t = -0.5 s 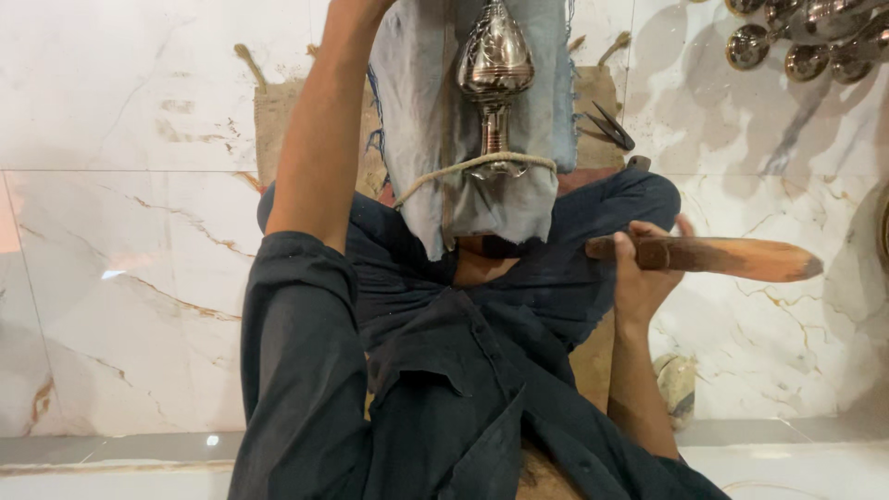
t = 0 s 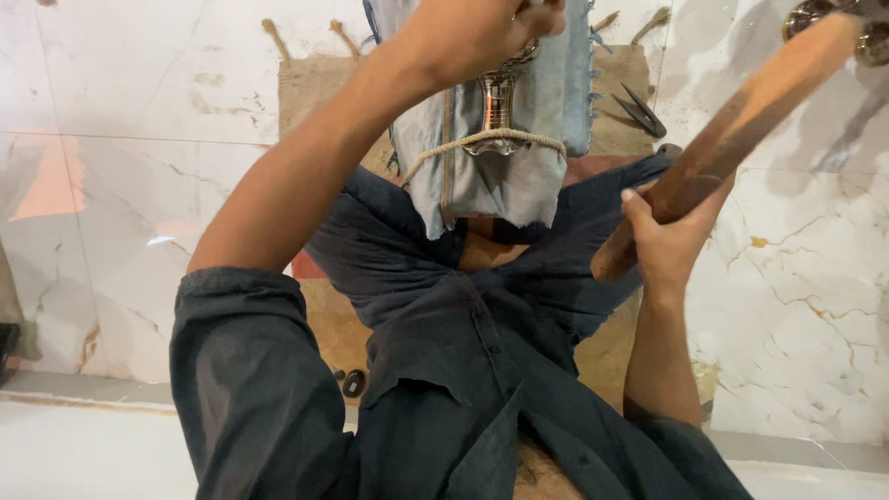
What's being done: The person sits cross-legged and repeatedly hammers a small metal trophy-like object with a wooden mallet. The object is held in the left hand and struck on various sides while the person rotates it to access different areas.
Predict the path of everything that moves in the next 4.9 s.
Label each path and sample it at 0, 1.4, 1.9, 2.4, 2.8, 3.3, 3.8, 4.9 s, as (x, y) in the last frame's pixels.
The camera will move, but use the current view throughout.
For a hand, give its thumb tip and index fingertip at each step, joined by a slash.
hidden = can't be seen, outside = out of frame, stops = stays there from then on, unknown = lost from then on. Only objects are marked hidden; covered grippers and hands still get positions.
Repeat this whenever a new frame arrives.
wooden mallet: (725, 144) (770, 121) (696, 64) (777, 105) (697, 57) (747, 81) (606, 52) (447, 49)
shiny engraved metal vase: (500, 72) hidden (502, 78) (500, 77) (499, 77) (505, 75) (506, 80) (507, 93)
right hand: (632, 198)/(723, 151) (694, 118)/(737, 80) (702, 106)/(721, 45) (728, 131)/(745, 106) (686, 113)/(690, 59) (692, 125)/(705, 96) (659, 93)/(669, 89) (561, 99)/(498, 28)

